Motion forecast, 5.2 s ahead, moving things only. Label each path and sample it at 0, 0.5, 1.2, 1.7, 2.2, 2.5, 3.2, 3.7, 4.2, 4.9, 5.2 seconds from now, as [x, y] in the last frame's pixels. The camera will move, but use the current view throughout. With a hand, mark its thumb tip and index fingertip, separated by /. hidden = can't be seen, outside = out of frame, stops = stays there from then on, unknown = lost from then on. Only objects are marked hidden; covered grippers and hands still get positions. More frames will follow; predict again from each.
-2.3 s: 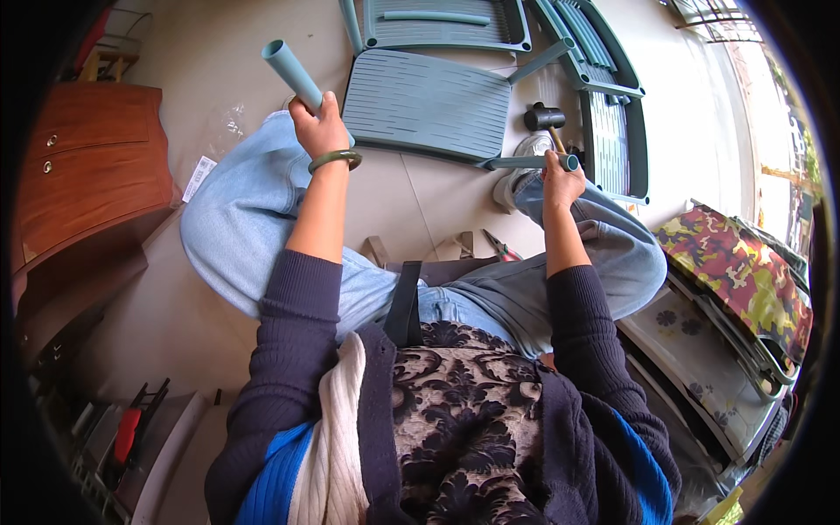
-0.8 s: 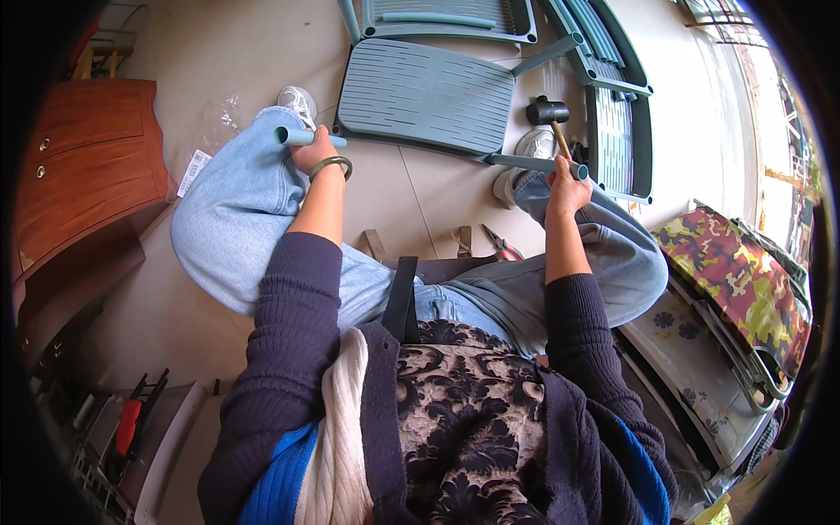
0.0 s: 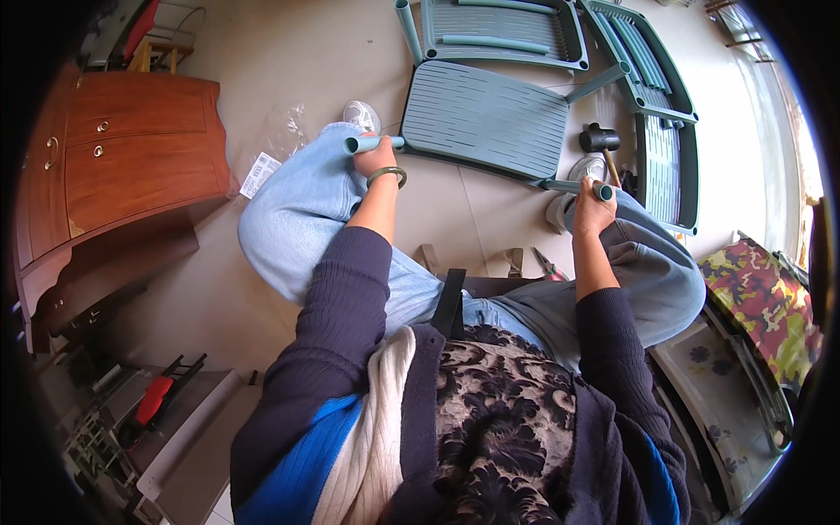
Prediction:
teal plastic tube: [374, 143] [375, 143] [378, 141] [379, 147] [385, 146] [388, 148] [389, 151] [389, 143] [387, 168] [385, 204] [385, 204]
teal plastic tube: [577, 188] [577, 189] [580, 187] [569, 187] [573, 188] [567, 187] [573, 191] [586, 157] stops
pair of teal plastic tubes: [491, 24] [491, 24] [491, 24] [491, 24] [491, 24] [491, 24] [491, 24] [491, 24] [491, 24] outside outside
left hand: [385, 137]/[371, 134] [389, 135]/[376, 132] [379, 124]/[362, 109] [378, 145]/[375, 137] [371, 140]/[371, 141] [372, 145]/[367, 141] [373, 150]/[372, 149] [387, 141]/[378, 126] [475, 67]/[471, 57] [467, 43]/[468, 36] [486, 23]/[481, 30]
right hand: [583, 178]/[590, 185] [583, 182]/[591, 187] [598, 189]/[597, 187] [587, 202]/[588, 199] [582, 188]/[595, 196] [592, 196]/[593, 191] [587, 194]/[595, 192] [600, 143]/[612, 141] [538, 54]/[546, 38] [517, 17]/[522, 13] outside

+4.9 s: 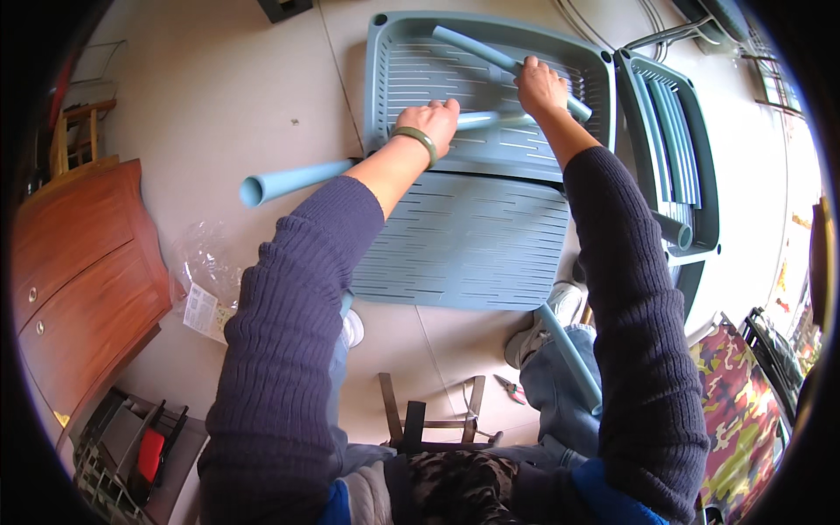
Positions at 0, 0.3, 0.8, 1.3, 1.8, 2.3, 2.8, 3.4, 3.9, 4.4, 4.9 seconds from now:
pair of teal plastic tubes: [496, 94] hidden outside [189, 414] outside hidden outside outside outside outside outside
teal slotted plastic basket: [488, 94] [488, 94] [488, 94] [489, 91] [444, 34] [747, 377] [564, 268] [483, 285] [466, 318] [469, 259] [465, 250]
left hand: [437, 131]/[440, 114] [470, 162]/[461, 162] [384, 396]/[372, 343] outside/[241, 464] outside/[166, 485] [251, 428]/[262, 389] [293, 351]/[291, 327] [294, 337]/[279, 308] [262, 353]/[249, 322] [276, 326]/[256, 292] [286, 325]/[261, 295]
right hand: [521, 76]/[528, 67] [551, 56]/[567, 76] [508, 218]/[503, 213] [513, 160]/[504, 154] [528, 96]/[535, 70] unknown

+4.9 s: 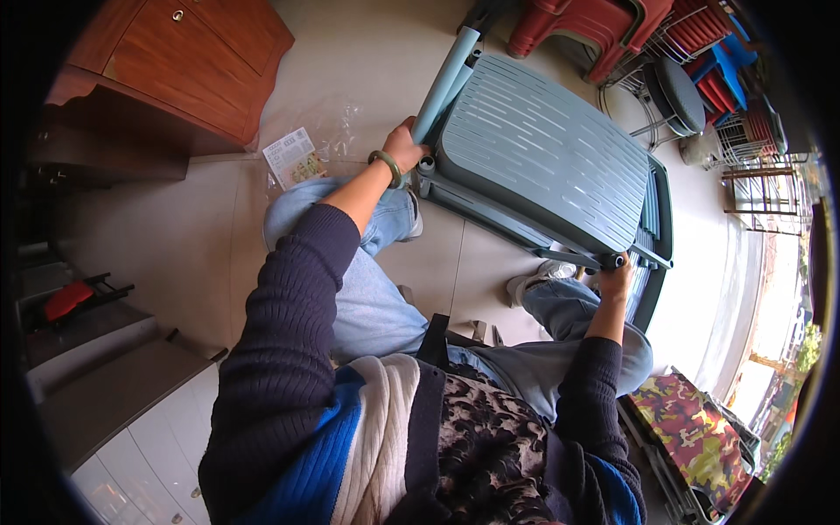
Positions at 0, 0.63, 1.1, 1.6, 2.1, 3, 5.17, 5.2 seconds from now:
pair of teal plastic tubes: [430, 110] [400, 138] [401, 140] [403, 143] [402, 144] [398, 143] [438, 182] [443, 180]
left hand: [426, 149]/[423, 125] [422, 138]/[417, 147] [421, 137]/[414, 152] [422, 140]/[416, 155] [420, 140]/[417, 156] [416, 139]/[417, 157] [436, 159]/[445, 165] [440, 158]/[449, 164]
right hand: [602, 254]/[608, 243] [589, 261]/[597, 252] [605, 255]/[601, 252] [604, 258]/[598, 252] [580, 269]/[595, 251] [607, 257]/[598, 256] [447, 164]/[432, 151] [449, 163]/[431, 149]

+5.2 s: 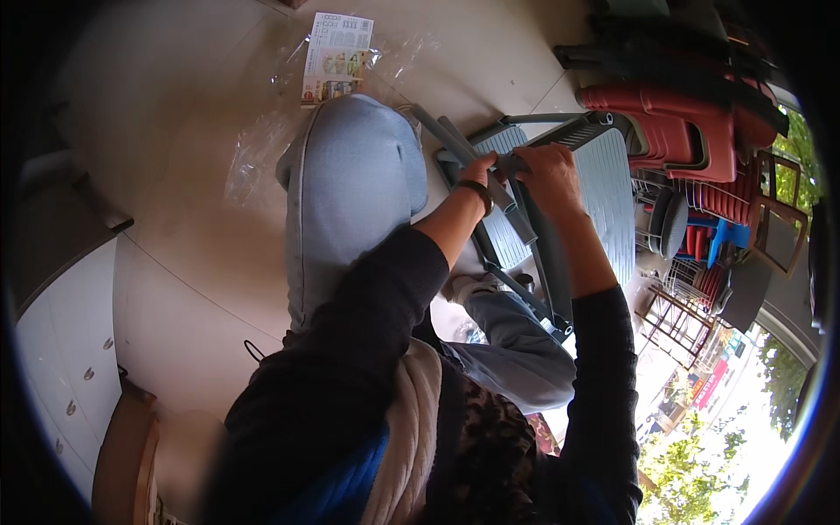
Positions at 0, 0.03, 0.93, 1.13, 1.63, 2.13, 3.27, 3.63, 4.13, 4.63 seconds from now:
pair of teal plastic tubes: [475, 168] [480, 170] [480, 170] [457, 145] [643, 240] [641, 114] [611, 103] [609, 104] [606, 110] [606, 113]
teal slotted plastic basket: [584, 217] [586, 214] [583, 211] [588, 209] [589, 211] [570, 201] [570, 189] stops
left hand: [490, 149]/[491, 159] [492, 151]/[494, 160] [498, 155]/[501, 157] [493, 152]/[485, 154] [600, 192]/[586, 164] [583, 135]/[594, 126] [578, 137]/[586, 128] [576, 133]/[585, 125] [574, 125]/[585, 118] [577, 130]/[584, 117]
right hand: [520, 175]/[517, 154] [522, 175]/[517, 152] [514, 171]/[514, 159] [508, 170]/[511, 154] [642, 229]/[643, 214] [626, 132]/[629, 126] [597, 124]/[602, 122] [596, 125]/[601, 124] stops

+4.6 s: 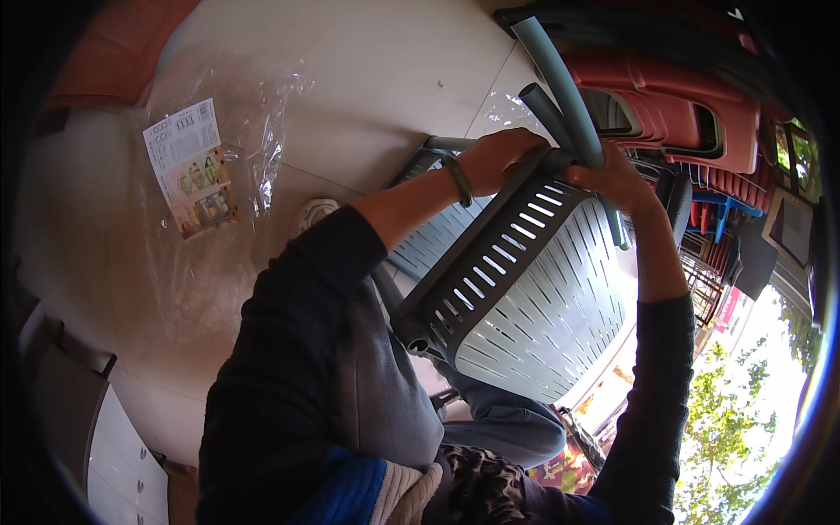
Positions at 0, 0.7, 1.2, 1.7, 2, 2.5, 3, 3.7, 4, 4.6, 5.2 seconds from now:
pair of teal plastic tubes: [580, 135] [581, 138] [575, 141] [676, 321] [590, 377] [581, 369] [563, 402] [611, 318] [592, 315] stops
teal slotted plastic basket: [521, 280] [518, 283] [517, 287] [531, 313] [537, 313] [546, 319] [587, 389] [550, 329] [562, 346] [557, 334] [548, 326]
left hand: [535, 168]/[545, 144] [532, 173]/[532, 168] [529, 161]/[532, 152] [412, 280]/[401, 267] [410, 288]/[394, 278] [396, 249]/[383, 236] [554, 429]/[554, 375] [593, 334]/[610, 311] [578, 326]/[593, 311] [591, 320]/[603, 304] [590, 322]/[601, 307]
right hand: [564, 175]/[564, 151] [564, 180]/[567, 160] [556, 170]/[562, 151] [645, 333]/[660, 332] [575, 378]/[579, 376] [573, 367]/[576, 361] [527, 420]/[569, 397] [555, 302]/[580, 288] [573, 309]/[583, 304] [566, 303]/[585, 293] [564, 281]/[566, 278]

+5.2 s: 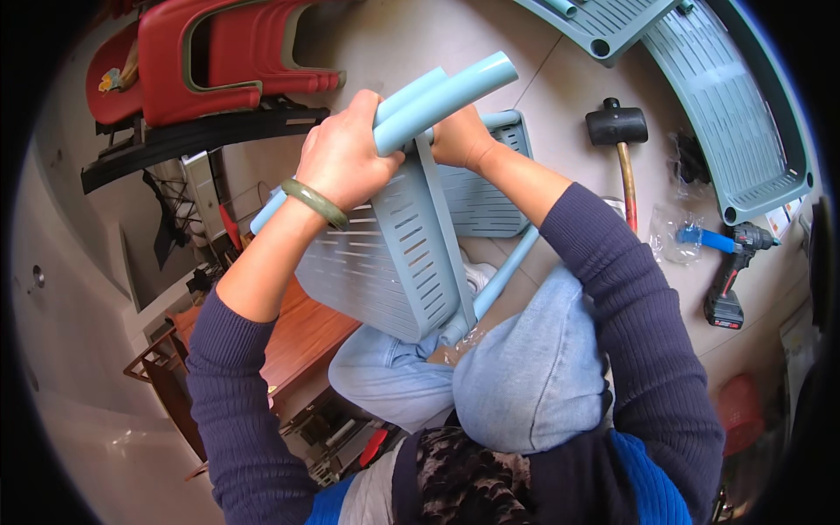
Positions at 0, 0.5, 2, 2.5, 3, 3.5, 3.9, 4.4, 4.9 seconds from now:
pair of teal plastic tubes: [387, 131] [386, 141] [449, 306] [451, 309] [461, 298] [340, 264] [158, 139] [169, 133] [159, 141]
teal slotted plastic basket: [383, 247] [380, 256] [364, 235] [364, 221] [358, 218] [366, 197] stops
left hand: [392, 153]/[380, 116] [401, 148]/[385, 117] [464, 310]/[436, 300] [465, 307]/[438, 301] [468, 302]/[440, 294] [361, 265]/[339, 235] [126, 134]/[139, 108] [151, 108]/[150, 102] [150, 116]/[148, 107]
right hand: [410, 140]/[416, 128] [425, 138]/[429, 123] [472, 289]/[475, 270] [462, 265]/[469, 263] [464, 267]/[476, 260] [652, 184]/[652, 140] [610, 165]/[624, 151] [618, 187]/[635, 172] [622, 190]/[633, 177]

